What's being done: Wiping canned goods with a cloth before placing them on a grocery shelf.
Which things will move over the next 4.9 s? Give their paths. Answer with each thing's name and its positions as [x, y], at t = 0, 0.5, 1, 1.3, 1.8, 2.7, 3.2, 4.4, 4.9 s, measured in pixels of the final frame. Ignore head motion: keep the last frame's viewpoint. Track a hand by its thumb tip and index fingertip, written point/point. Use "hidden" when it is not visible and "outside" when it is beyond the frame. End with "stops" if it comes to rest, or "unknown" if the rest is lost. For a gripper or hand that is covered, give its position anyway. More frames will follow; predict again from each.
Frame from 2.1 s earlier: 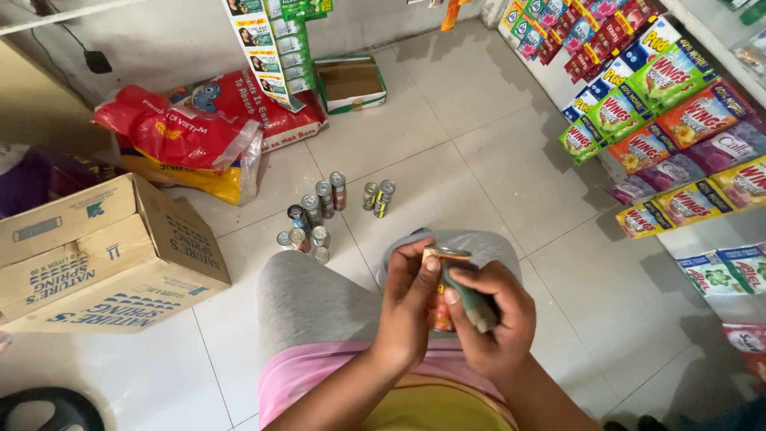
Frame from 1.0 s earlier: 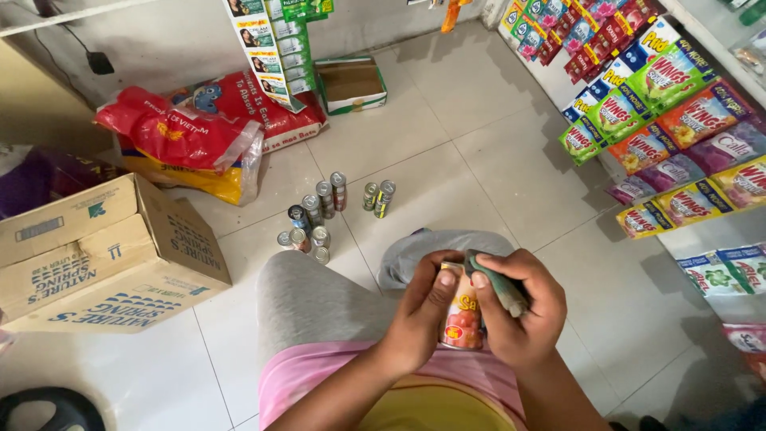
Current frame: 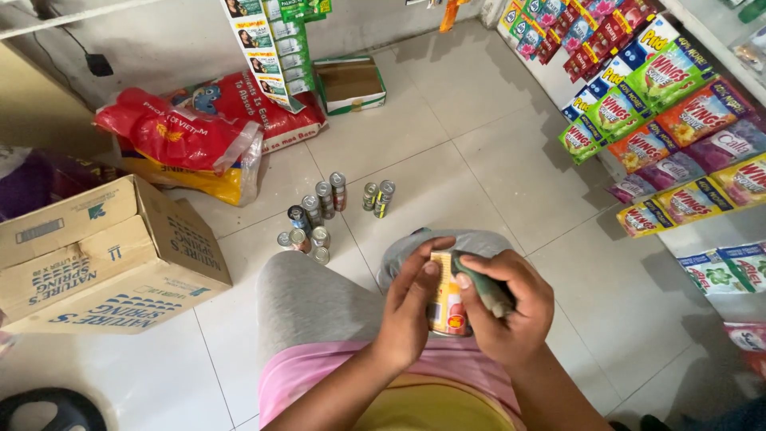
small orange Holiday can: [448, 295] [427, 280] [443, 279] [460, 304] [445, 297] [435, 303] [418, 289] [429, 309] [388, 286]
blue-green cloth: [483, 285] [442, 351] [464, 328] [503, 299] [531, 285] [468, 308] [468, 320] [464, 320] [458, 325]
left hand: [429, 265]/[449, 244] [392, 254]/[421, 234] [420, 260]/[438, 234] [456, 284]/[459, 250] [464, 318]/[448, 257] [451, 309]/[444, 267] [436, 294]/[428, 262] [441, 308]/[435, 280] [421, 297]/[394, 253]
right hand: [462, 276]/[470, 263] [421, 354]/[422, 338] [437, 320]/[444, 301] [481, 285]/[492, 272] [578, 288]/[567, 268] [456, 298]/[453, 277] [447, 309]/[446, 285] [450, 307]/[449, 284] [452, 292]/[444, 283]

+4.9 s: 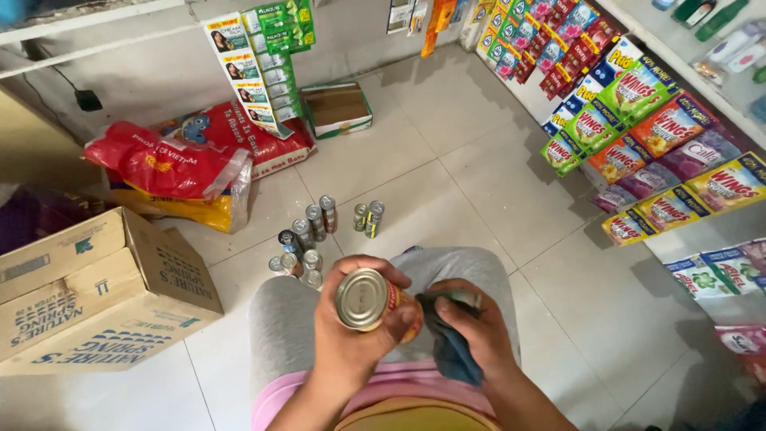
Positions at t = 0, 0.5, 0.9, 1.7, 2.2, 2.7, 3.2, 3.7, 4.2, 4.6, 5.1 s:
small orange Holiday can: [376, 304] [383, 303] [386, 299] [345, 234] [446, 74] outside outside outside outside outside outside
blue-green cloth: [450, 339] [453, 368] [431, 372] [397, 279] [479, 133] outside outside outside outside outside outside
left hand: [409, 314]/[381, 270] [416, 310]/[383, 267] [418, 307]/[390, 266] [347, 220]/[339, 195] [454, 47]/[445, 19] outside outside outside outside outside outside
right hand: [442, 305]/[434, 297] [439, 329]/[431, 323] [417, 326]/[405, 316] [371, 273]/[370, 242] [451, 127]/[453, 103] outside outside outside outside outside outside

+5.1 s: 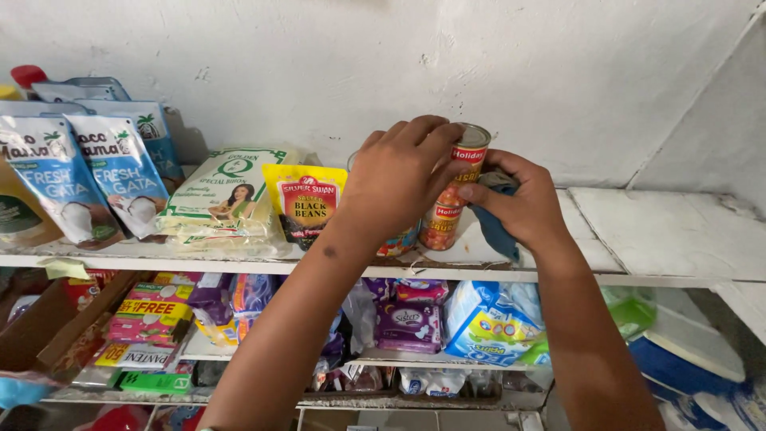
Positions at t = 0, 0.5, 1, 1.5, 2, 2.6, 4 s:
small orange Holiday can: [463, 164] [472, 158] [478, 159] [474, 163] [469, 166] stops
blue-green cloth: [496, 221] [506, 217] [501, 240] [493, 242] [491, 244] stops
left hand: [458, 166]/[457, 131] [469, 162]/[461, 128] [475, 170]/[468, 128] [476, 178]/[468, 132] [470, 178]/[462, 132] [469, 180]/[466, 135] [474, 188]/[470, 135]
right hand: [462, 192]/[465, 162] [473, 200]/[474, 166] [464, 221]/[467, 194] [464, 218]/[463, 198] [459, 222]/[460, 195] [459, 230]/[462, 199] [458, 236]/[464, 196]

